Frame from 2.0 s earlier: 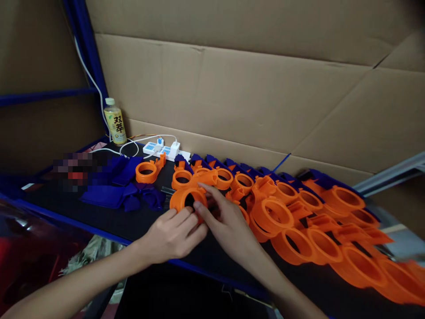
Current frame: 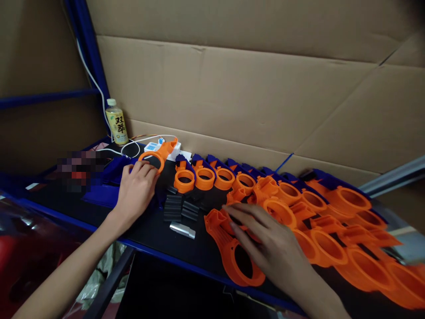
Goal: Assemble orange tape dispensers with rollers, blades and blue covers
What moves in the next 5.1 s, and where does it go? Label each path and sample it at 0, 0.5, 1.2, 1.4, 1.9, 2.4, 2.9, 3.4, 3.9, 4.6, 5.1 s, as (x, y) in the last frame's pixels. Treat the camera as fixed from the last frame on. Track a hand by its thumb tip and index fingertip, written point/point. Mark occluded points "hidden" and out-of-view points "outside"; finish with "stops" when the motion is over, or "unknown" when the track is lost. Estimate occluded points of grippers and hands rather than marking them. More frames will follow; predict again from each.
orange tape dispenser body: (157, 157) (199, 199) (128, 179) (134, 181) (148, 194) (158, 213) (137, 190) (148, 184) (143, 181) (171, 193) (166, 197)
serrated metal blade: hidden hidden hidden hidden (182, 208) (186, 180) hidden hidden hidden hidden (168, 161)
left hand: (158, 175)/(159, 174) (200, 239)/(202, 219) (135, 149)/(138, 152) (144, 153)/(146, 154) (164, 167)/(164, 164) (180, 187)/(178, 185) (154, 159)/(154, 166) (154, 156)/(157, 158) (146, 152)/(152, 156) (174, 166)/(172, 166) (169, 168)/(173, 166)
right hand: (237, 219)/(224, 203) (212, 172)/(211, 162) (176, 210)/(176, 211) (176, 229)/(181, 227) (187, 208)/(187, 211) (190, 179)/(190, 182) (190, 171)/(187, 172) (166, 185)/(166, 185) (165, 182)/(167, 179) (181, 163)/(173, 159) (180, 166)/(172, 166)

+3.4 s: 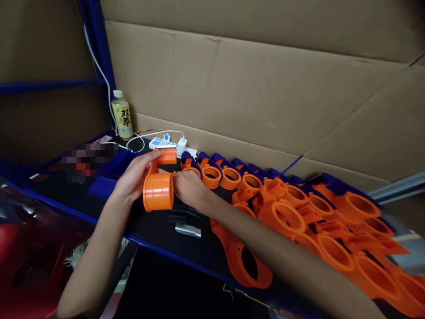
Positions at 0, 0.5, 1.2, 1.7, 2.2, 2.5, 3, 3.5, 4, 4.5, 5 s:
orange tape dispenser body: (159, 182) (156, 179) (184, 192) (179, 196) (160, 186) (138, 179) (143, 181) (177, 202) (178, 206) (181, 209) (182, 209)
serrated metal blade: hidden hidden hidden (176, 158) hidden hidden hidden hidden hidden (185, 166) (189, 168)
black plastic roller piece: hidden hidden (185, 160) (177, 163) (161, 152) (132, 144) (139, 148) (183, 163) (186, 169) (187, 171) (189, 173)
small blue plastic piece: hidden hidden hidden hidden hidden hidden hidden (197, 162) (197, 168) (197, 170) (198, 173)
left hand: (163, 152)/(166, 154) (155, 148)/(161, 152) (183, 164)/(181, 164) (177, 165)/(180, 164) (156, 147)/(168, 151) (128, 138)/(141, 142) (135, 141)/(148, 145) (183, 158)/(185, 163) (187, 161)/(192, 169) (189, 164)/(190, 169) (189, 165)/(194, 170)
right hand: (172, 182)/(171, 182) (171, 179)/(172, 176) (190, 161)/(181, 157) (190, 164)/(181, 163) (191, 166)/(182, 162) (169, 193)/(165, 188) (162, 193)/(163, 179) (199, 154)/(192, 152) (199, 177)/(196, 155) (199, 173)/(192, 161) (202, 181)/(196, 163)

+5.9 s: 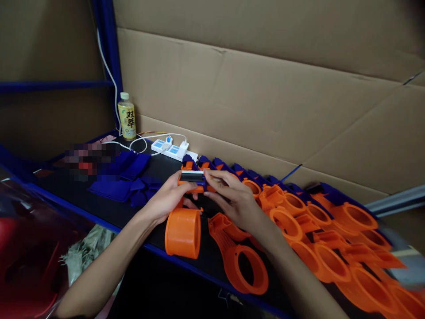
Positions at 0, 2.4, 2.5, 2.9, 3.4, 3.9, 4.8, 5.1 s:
orange tape dispenser body: (183, 222) (152, 194) (155, 187) (174, 188) (180, 194) (184, 198) (184, 203) (176, 199)
serrated metal blade: (193, 172) hidden hidden hidden hidden hidden (177, 177) hidden
blue dispenser cover: hidden (158, 160) (156, 150) (175, 160) (180, 167) (181, 168) (194, 207) (176, 176)
left hand: (201, 184)/(200, 177) (166, 152)/(169, 157) (158, 146)/(162, 150) (165, 148)/(169, 153) (169, 150)/(172, 157) (177, 158)/(178, 158) (192, 211)/(197, 168) (186, 174)/(182, 158)
right hand: (210, 194)/(202, 174) (156, 150)/(159, 150) (163, 148)/(164, 151) (179, 168)/(183, 167) (186, 181)/(184, 165) (189, 183)/(188, 169) (200, 188)/(205, 184) (194, 176)/(188, 173)

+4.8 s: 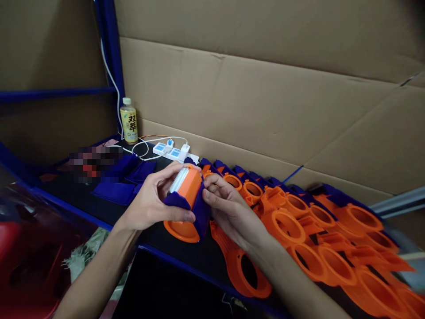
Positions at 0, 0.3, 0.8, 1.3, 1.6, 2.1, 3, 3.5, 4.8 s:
orange tape dispenser body: (240, 264) (240, 264) (240, 264) (240, 264) (240, 264) (240, 264) (240, 264) (240, 264) (238, 250)
orange tape dispenser body: (185, 206) (179, 202) (168, 188) (168, 174) (169, 173) (169, 170) (169, 176) (174, 177) (174, 177)
blue dispenser cover: (196, 209) (177, 179) (162, 160) (166, 155) (166, 156) (167, 152) (169, 159) (173, 161) (173, 161)
left hand: (194, 214)/(198, 171) (188, 177)/(183, 161) (170, 158)/(167, 159) (147, 150)/(144, 146) (149, 153)/(149, 148) (157, 179)/(166, 171) (158, 176)/(165, 171) (177, 177)/(179, 171) (189, 194)/(196, 187)
right hand: (201, 191)/(206, 187) (195, 179)/(189, 175) (160, 196)/(167, 160) (163, 180)/(172, 157) (164, 178)/(171, 162) (164, 174)/(172, 157) (163, 180)/(173, 167) (225, 230)/(224, 202) (237, 271)/(235, 231)

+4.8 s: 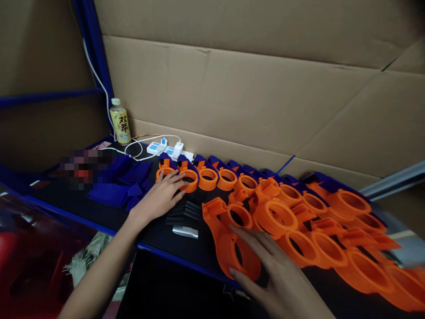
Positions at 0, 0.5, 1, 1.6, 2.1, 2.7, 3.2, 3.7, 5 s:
orange tape dispenser body: (230, 241) (208, 200) (178, 191) (157, 197) (170, 222) (169, 214) (156, 199) (178, 215) (193, 221)
serrated metal blade: hidden hidden hidden (183, 231) (199, 190) (191, 180) (191, 178) (191, 177) (196, 180)
black plastic roller piece: hidden hidden hidden hidden hidden hidden hidden (205, 191) (198, 185)
left hand: (184, 191)/(192, 183) (196, 179)/(211, 175) (179, 163)/(185, 165) (172, 163)/(174, 165) (202, 197)/(200, 193) (193, 182)/(193, 180) (169, 166)/(178, 165) (190, 175)/(193, 178) (203, 187)/(196, 181)
right hand: (234, 262)/(230, 224) (217, 219)/(219, 185) (200, 215)/(196, 196) (194, 231)/(191, 234) (207, 193)/(204, 193) (204, 189)/(197, 178) (200, 220)/(196, 213) (215, 194)/(212, 187) (208, 191)/(206, 181)

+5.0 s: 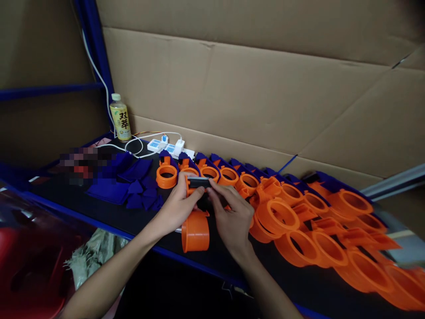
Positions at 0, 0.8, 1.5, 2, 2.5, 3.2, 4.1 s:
orange tape dispenser body: (195, 220) (196, 220) (134, 188) (144, 194) (164, 202) (163, 201) (164, 211)
serrated metal blade: (198, 178) (200, 177) hidden hidden hidden hidden (169, 161)
black plastic roller piece: (199, 183) (200, 183) (137, 148) (150, 156) (170, 165) (166, 163) (169, 166)
small blue plastic piece: hidden hidden hidden hidden (184, 164) (190, 159) (180, 172)
left hand: (205, 185)/(198, 179) (205, 183)/(200, 178) (134, 141)/(143, 147) (150, 147)/(157, 157) (171, 156)/(179, 158) (168, 155)/(178, 154) (176, 173)/(177, 158)
right hand: (210, 190)/(208, 179) (210, 192)/(209, 184) (163, 211)/(158, 200) (163, 201)/(160, 197) (186, 172)/(181, 153) (185, 167)/(183, 150) (183, 179)/(179, 164)

